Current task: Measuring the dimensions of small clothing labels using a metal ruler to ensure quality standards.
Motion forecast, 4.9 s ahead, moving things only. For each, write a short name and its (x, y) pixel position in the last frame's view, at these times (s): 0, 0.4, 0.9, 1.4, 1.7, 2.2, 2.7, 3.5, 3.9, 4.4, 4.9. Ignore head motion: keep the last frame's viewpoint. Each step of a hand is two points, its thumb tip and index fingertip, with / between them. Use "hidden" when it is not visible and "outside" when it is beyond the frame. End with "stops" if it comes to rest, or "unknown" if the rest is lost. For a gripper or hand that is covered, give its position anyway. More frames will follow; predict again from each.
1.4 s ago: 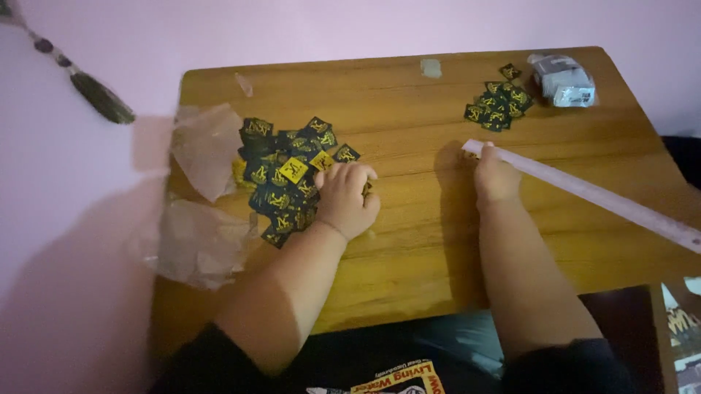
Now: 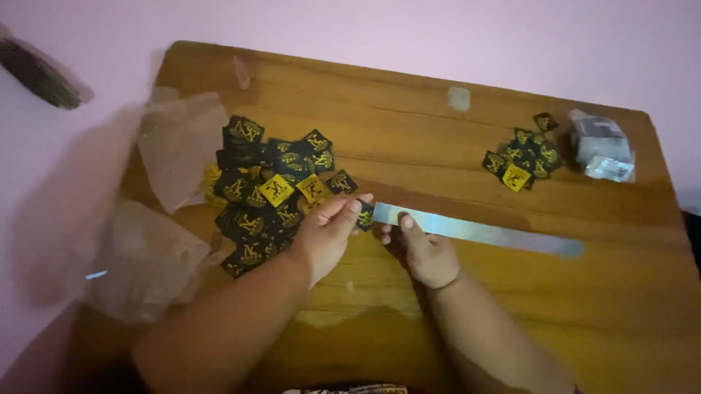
long metal ruler: (478, 231) (482, 241) (504, 247) (496, 226) (497, 227) (495, 210) (497, 241) (500, 244) (500, 231) (502, 251) (499, 245)
black label with gold print: (365, 214) (369, 219) (378, 227) (380, 228) (379, 230) (383, 225) (380, 225) (380, 229) (377, 235) (381, 218) (383, 227)
left hand: (356, 203)/(367, 195) (363, 212)/(368, 199) (369, 221)/(372, 208) (370, 223)/(370, 217) (372, 223)/(372, 217) (371, 221)/(376, 219) (375, 229)/(371, 215) (370, 224)/(366, 220) (366, 220)/(370, 212) (367, 221)/(367, 214) (368, 228)/(371, 222)
right hand: (398, 211)/(382, 224) (392, 215)/(377, 227) (384, 221)/(386, 219) (390, 223)/(388, 221) (386, 222)/(385, 227) (388, 232)/(389, 219) (396, 231)/(397, 219) (393, 227)/(389, 223) (396, 232)/(394, 226) (395, 234)/(393, 228) (397, 221)/(396, 220)

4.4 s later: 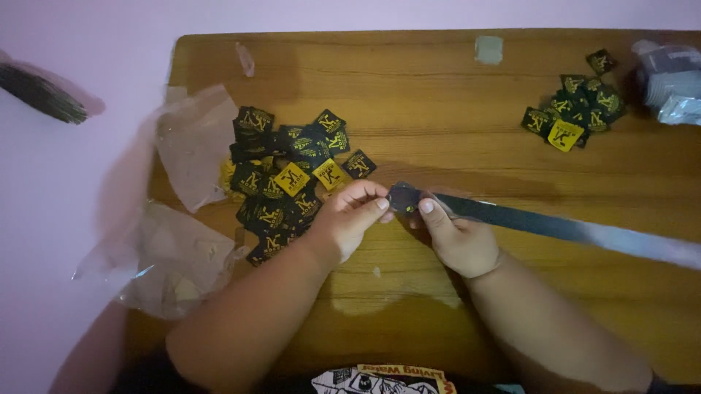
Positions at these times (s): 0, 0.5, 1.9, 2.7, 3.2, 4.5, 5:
long metal ruler: (548, 227) (543, 222) (536, 206) (550, 215) (517, 211) (542, 214) (542, 211)
left hand: (387, 204)/(387, 197) (389, 212)/(392, 206) (389, 210)/(395, 199) (382, 200)/(383, 194) (376, 195)/(383, 200) (385, 208)/(389, 197) (388, 206)/(394, 194)
right hand: (422, 216)/(418, 209) (421, 203)/(421, 200) (404, 212)/(399, 203) (411, 211)/(400, 206) (418, 218)/(425, 219) (411, 208)/(419, 202) (407, 208)/(410, 201)

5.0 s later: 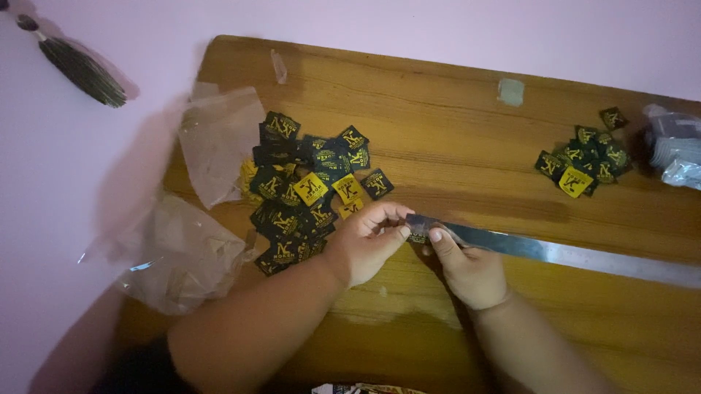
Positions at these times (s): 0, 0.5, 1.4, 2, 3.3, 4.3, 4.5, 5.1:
long metal ruler: (556, 253) (559, 240) (530, 249) (550, 254) (539, 234) (617, 234) (617, 252) (606, 219)
black label with gold print: (417, 233) (416, 253) (407, 224) (409, 235) (413, 244) (420, 243) (423, 237) (414, 220)
left hand: (407, 228)/(414, 217) (410, 231)/(414, 231) (397, 214)/(396, 212) (401, 222)/(406, 215) (406, 230)/(410, 221) (425, 253)/(423, 228) (425, 249)/(423, 229) (419, 234)/(420, 225)
right hand: (424, 233)/(425, 226) (428, 245)/(427, 234) (440, 232)/(437, 221) (428, 237)/(430, 221) (439, 229)/(436, 230) (465, 244)/(461, 239) (484, 239)/(470, 220) (444, 248)/(443, 259)

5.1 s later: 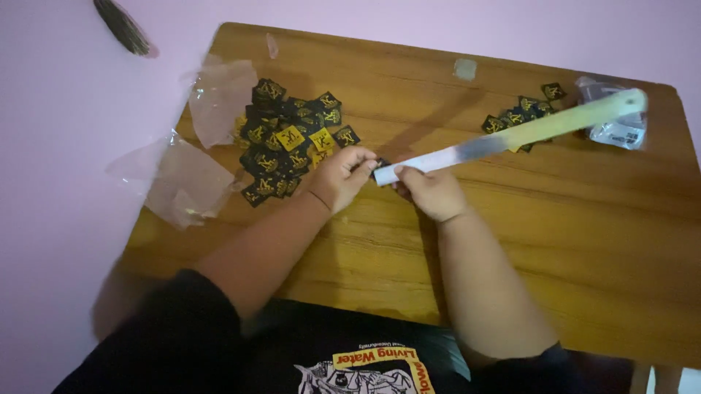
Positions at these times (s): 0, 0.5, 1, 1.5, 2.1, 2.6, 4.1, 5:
long metal ruler: (510, 138) (566, 205) (560, 199) (483, 165) (496, 158) (466, 154) (490, 135) (477, 137)
black label with gold print: (380, 167) (438, 153) (500, 137) stops
black label with gold print: (346, 137) (346, 137) (361, 128) (370, 152) (351, 134) stops
black label with gold print: hidden hidden hidden hidden hidden (379, 153) (391, 161) (391, 162)
left hand: (375, 163)/(376, 158) (377, 170)/(360, 151) (379, 170)/(365, 143) (374, 153)/(369, 158) (343, 128)/(343, 148) (392, 164)/(389, 144) (383, 161)/(382, 152) (380, 160)/(382, 153)
right hand: (391, 171)/(392, 182) (513, 137)/(508, 144) (473, 142)/(466, 149) (394, 175)/(388, 169) (403, 162)/(399, 164) (409, 153)/(395, 144) (396, 158)/(398, 147) (394, 159)/(398, 147)

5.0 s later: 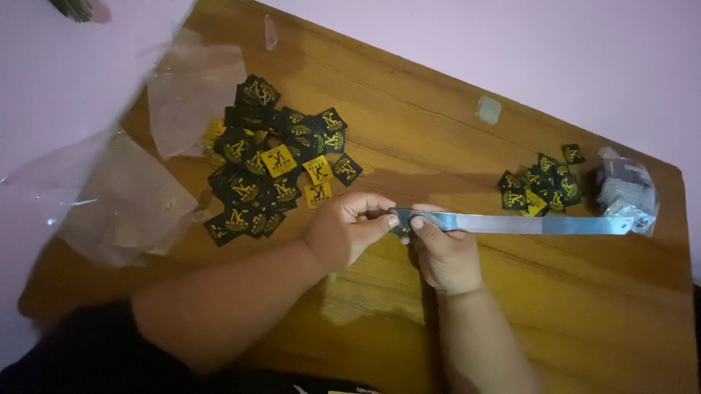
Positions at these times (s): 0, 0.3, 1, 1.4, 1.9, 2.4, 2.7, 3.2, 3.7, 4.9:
long metal ruler: (515, 224) (512, 221) (522, 219) (526, 227) (526, 229) (530, 229) (512, 224) (542, 222) (534, 241) (526, 232)
left hand: (388, 219)/(391, 208) (390, 223)/(393, 213) (390, 224)/(394, 217) (392, 214)/(387, 211) (389, 218)/(399, 210) (393, 219)/(397, 208) (392, 218)/(397, 208) (397, 221)/(402, 217) (389, 214)/(391, 212) (391, 215)/(394, 214)
right hand: (407, 224)/(413, 208) (405, 222)/(411, 208) (400, 227)/(406, 212) (408, 229)/(409, 228) (414, 222)/(406, 221) (413, 220)/(409, 212) (413, 219)/(409, 220) (410, 229)/(405, 216) (420, 222)/(416, 224) (413, 224)/(416, 226)

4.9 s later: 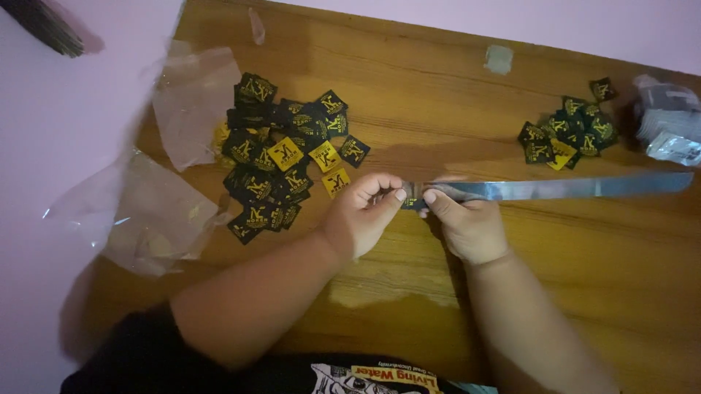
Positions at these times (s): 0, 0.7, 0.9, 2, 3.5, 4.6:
black label with gold print: (412, 199) (409, 190) (406, 188) (410, 195) (412, 206) (397, 185)
left hand: (401, 192)/(404, 191) (398, 190)/(400, 182) (391, 183)/(397, 183) (400, 191)/(405, 188) (404, 191)/(406, 191) (388, 183)/(391, 177)
right hand: (426, 198)/(428, 199) (419, 197)/(419, 189) (427, 201)/(427, 202) (425, 201)/(425, 205) (428, 197)/(429, 195) (421, 196)/(415, 207)

